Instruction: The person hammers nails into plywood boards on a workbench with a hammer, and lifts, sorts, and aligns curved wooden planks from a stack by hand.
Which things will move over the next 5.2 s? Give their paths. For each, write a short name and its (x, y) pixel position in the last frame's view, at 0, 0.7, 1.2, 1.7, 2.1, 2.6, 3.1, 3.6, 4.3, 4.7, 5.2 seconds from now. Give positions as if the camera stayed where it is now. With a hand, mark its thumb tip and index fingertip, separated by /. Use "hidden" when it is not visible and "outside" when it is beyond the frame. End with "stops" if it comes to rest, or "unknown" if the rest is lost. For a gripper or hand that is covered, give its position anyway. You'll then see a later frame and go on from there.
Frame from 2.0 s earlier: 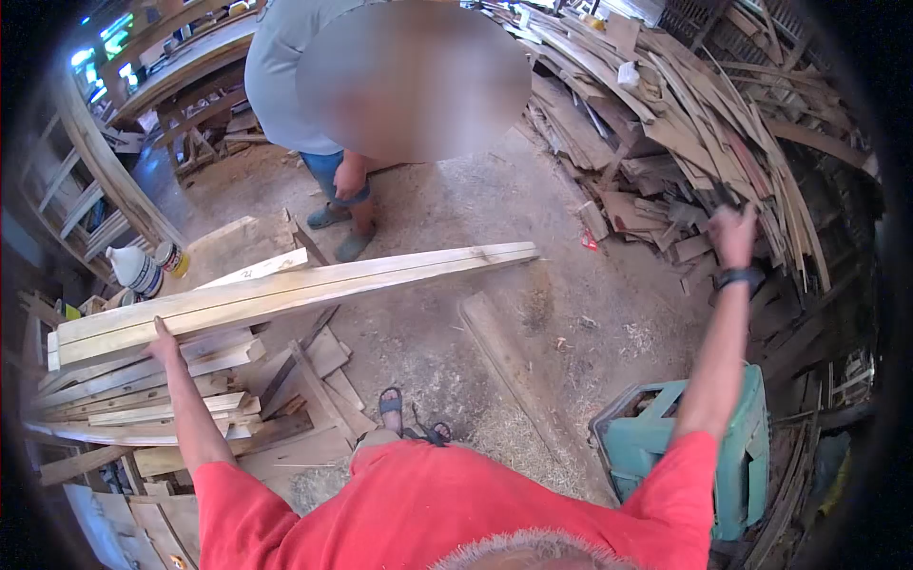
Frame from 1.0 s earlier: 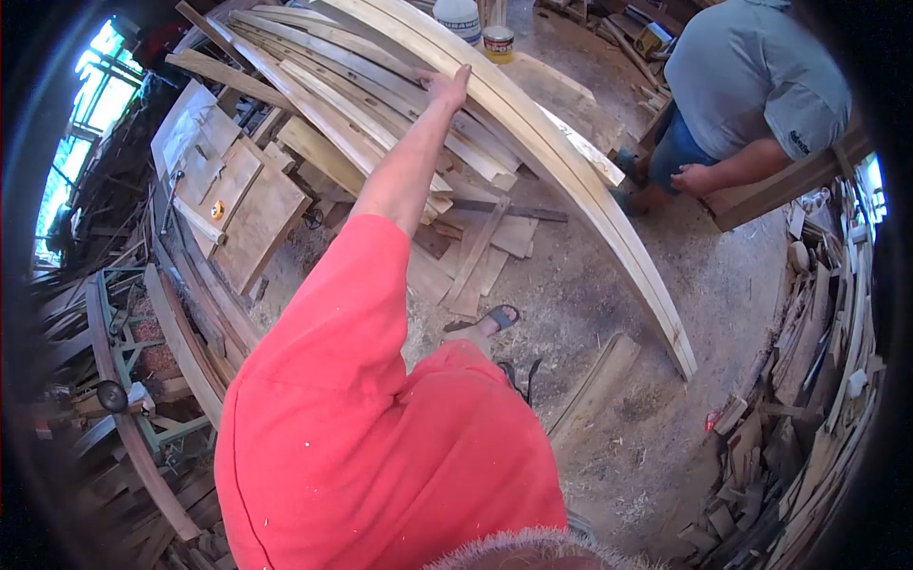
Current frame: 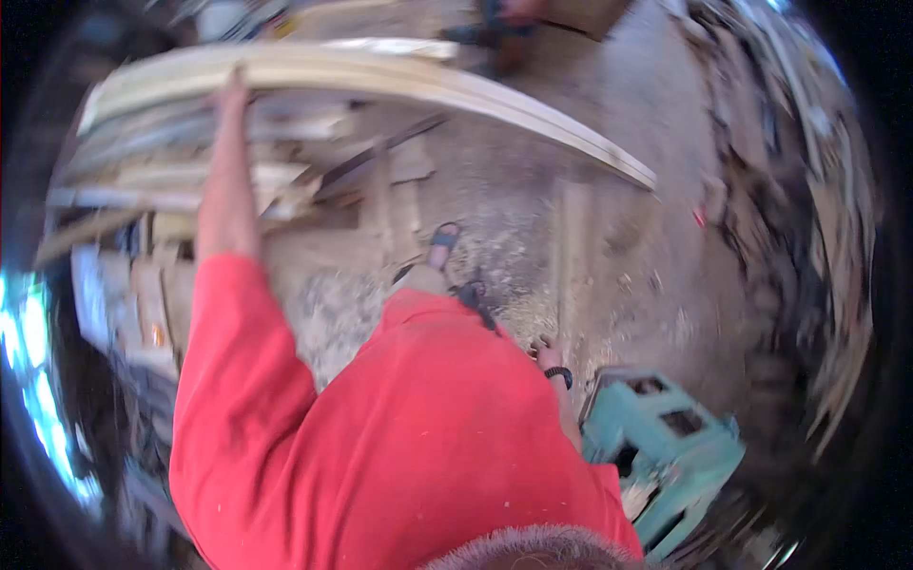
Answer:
long curved pale wooden plank with a dark line: (357, 74) (371, 73) (333, 68) (306, 66) (289, 66) (298, 65) (307, 69) (336, 78) (323, 153) (298, 175) (306, 176)
left hand: (248, 71)/(237, 61) (246, 68)/(211, 80) (239, 63)/(201, 109) (239, 67)/(203, 108) (235, 68)/(201, 107) (234, 69)/(202, 104) (264, 68)/(247, 94) (258, 74)/(262, 83) (244, 147)/(256, 144) (242, 158)/(254, 163) (240, 158)/(248, 163)
right hand: (535, 342)/(540, 335) (564, 353)/(569, 349) (551, 337)/(558, 329) (609, 240)/(620, 232) (549, 263)/(552, 253) (561, 217)/(561, 210) (510, 77)/(515, 75) (476, 74)/(480, 84) (487, 112)/(499, 129) (497, 131)/(505, 146) (496, 130)/(504, 141)

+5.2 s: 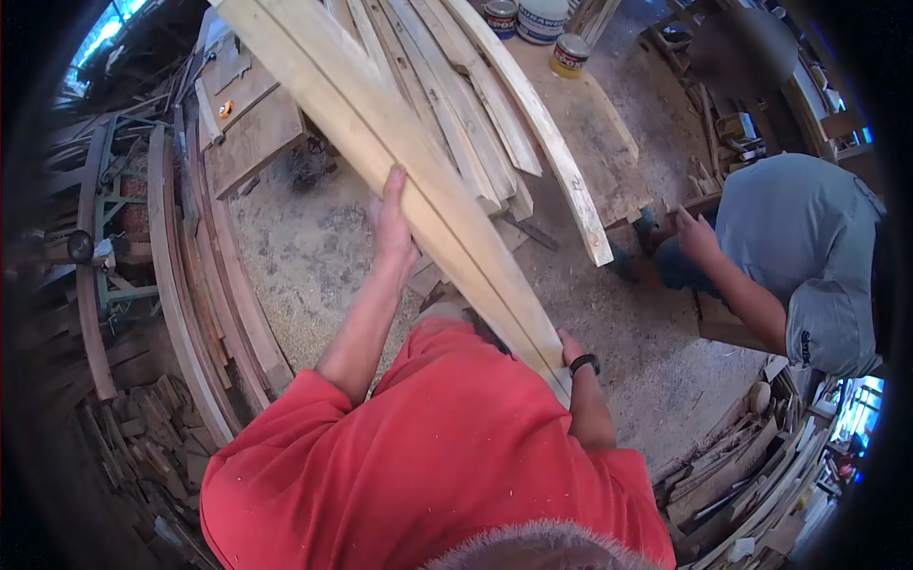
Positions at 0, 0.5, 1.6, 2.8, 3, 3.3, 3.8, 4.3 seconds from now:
long curved pale wooden plank with a dark line: (425, 207) (512, 174) (539, 195) (539, 224) (543, 224) (546, 233) (549, 243) (440, 79)
left hand: (399, 170)/(402, 165) (483, 111)/(466, 128) (496, 106)/(490, 115) (502, 114)/(478, 126) (503, 113)/(482, 124) (506, 116)/(482, 122) (506, 122)/(484, 130) (422, 225)/(422, 209)
right hand: (557, 328)/(552, 336) (587, 306)/(584, 312) (594, 334)/(612, 333) (487, 425)/(493, 422) (504, 412)/(508, 410) (495, 436)/(493, 436) (468, 438)/(469, 438) (476, 427)/(479, 425)

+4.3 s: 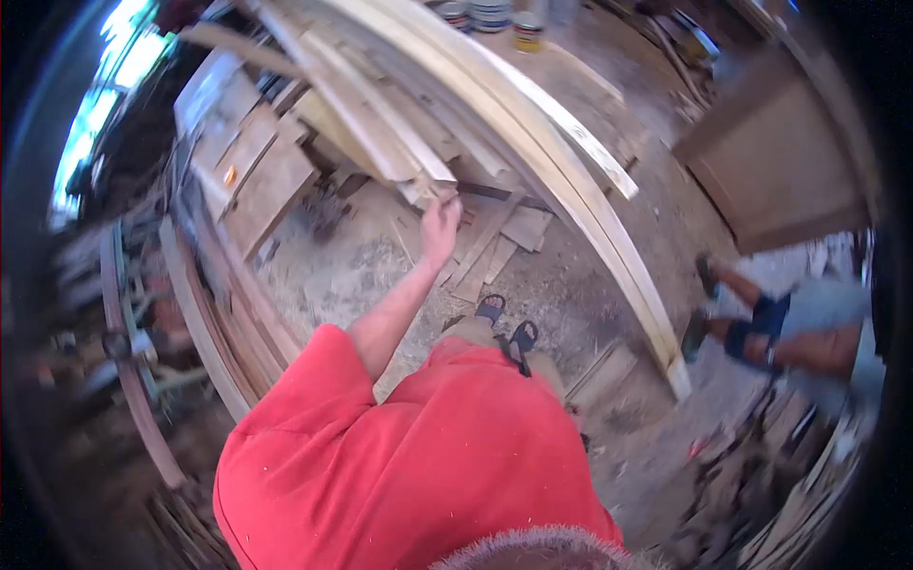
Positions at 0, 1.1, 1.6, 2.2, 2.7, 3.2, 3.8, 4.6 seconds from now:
left hand: (458, 206)/(453, 194) (311, 376)/(319, 378) (287, 351)/(293, 353) (222, 280)/(229, 282) (204, 190)/(203, 190) (211, 177)/(211, 177) (260, 225)/(270, 216) (307, 238)/(312, 238)
right hand: (563, 404)/(565, 402) (405, 288)/(411, 281) (234, 229)/(236, 214) (227, 210)/(233, 192) (278, 253)/(295, 250) (288, 323)/(301, 329) (317, 369)/(331, 375) (289, 334)/(300, 341)

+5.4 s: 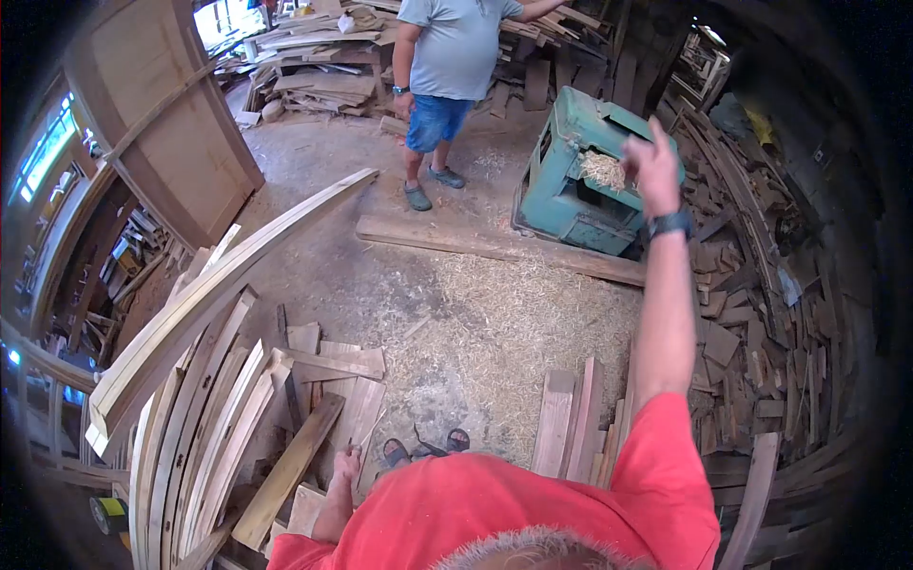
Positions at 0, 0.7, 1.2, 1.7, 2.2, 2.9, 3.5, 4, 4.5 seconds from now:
left hand: (358, 447)/(357, 448) (294, 400)/(295, 399) (332, 441)/(328, 448) (162, 369)/(144, 350) (146, 390)/(125, 345) (149, 391)/(128, 349) (148, 389)/(131, 352) (143, 384)/(130, 359) (138, 380)/(128, 361)
right hand: (630, 143)/(652, 124) (621, 46)/(636, 29) (638, 48)/(645, 31) (529, 319)/(529, 326) (554, 361)/(556, 354) (597, 133)/(617, 106) (522, 473)/(523, 472) (498, 411)/(503, 400) (506, 435)/(507, 433)

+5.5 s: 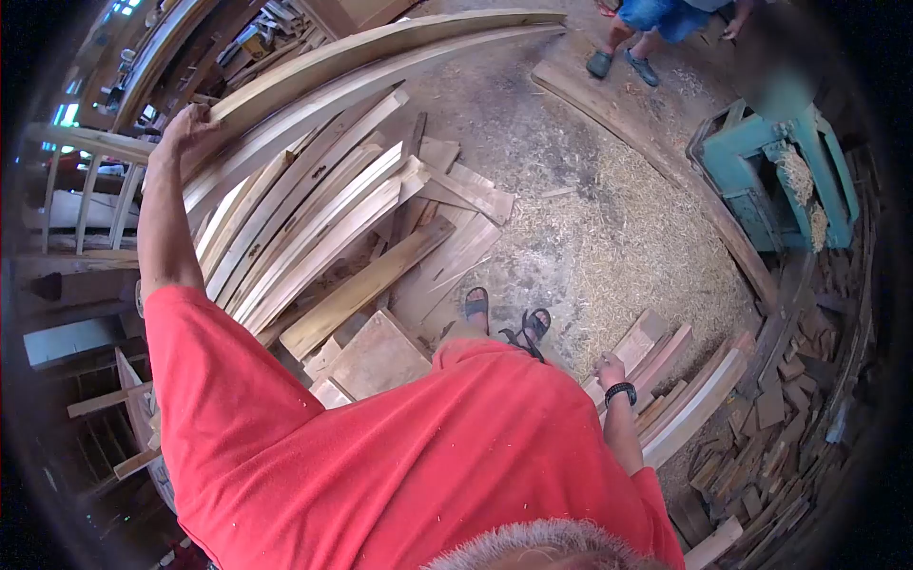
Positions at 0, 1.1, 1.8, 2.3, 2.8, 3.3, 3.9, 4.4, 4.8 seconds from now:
long curved pale wooden plank with a dark line: (349, 57) (342, 77) (362, 72) (399, 58) stops
left hand: (219, 124)/(202, 124) (245, 155)/(219, 124) (279, 129)/(258, 103) (307, 129)/(298, 99) (464, 282)/(465, 277) (531, 262)/(525, 262) (570, 171)/(563, 174) (606, 170)/(596, 171) (661, 183)/(650, 184)
right hand: (596, 360)/(600, 350) (594, 345)/(600, 335) (592, 357)/(598, 345) (590, 358)/(596, 352) (609, 346)/(611, 342) (644, 350)/(641, 351) (673, 279)/(672, 281) (686, 272)/(684, 276) (719, 256)/(717, 257)

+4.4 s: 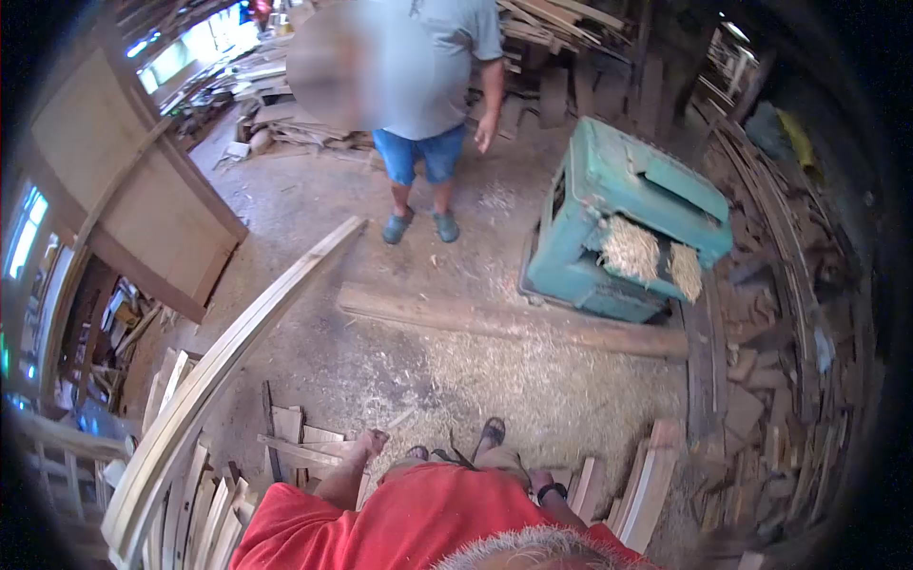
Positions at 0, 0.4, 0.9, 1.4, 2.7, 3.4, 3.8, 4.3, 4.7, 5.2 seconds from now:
long curved pale wooden plank with a dark line: (221, 356) (221, 356) (221, 356) (221, 356) (221, 356) (221, 356) (221, 356) (221, 356) (231, 433) (232, 437)
left hand: (388, 436)/(384, 437) (442, 427)/(437, 427) (438, 426)/(435, 430) (413, 458)/(410, 463) (361, 481)/(366, 483) (307, 457)/(319, 460) (213, 410)/(227, 419) (201, 389)/(210, 411) stops
right hand: (526, 469)/(528, 471) (565, 423)/(562, 425) (557, 428)/(557, 433) (522, 400)/(521, 395) (408, 366)/(405, 358) (332, 343)/(336, 345) (312, 311)/(312, 311) (312, 315)/(315, 314) (294, 321)/(295, 314) (227, 360)/(200, 350)

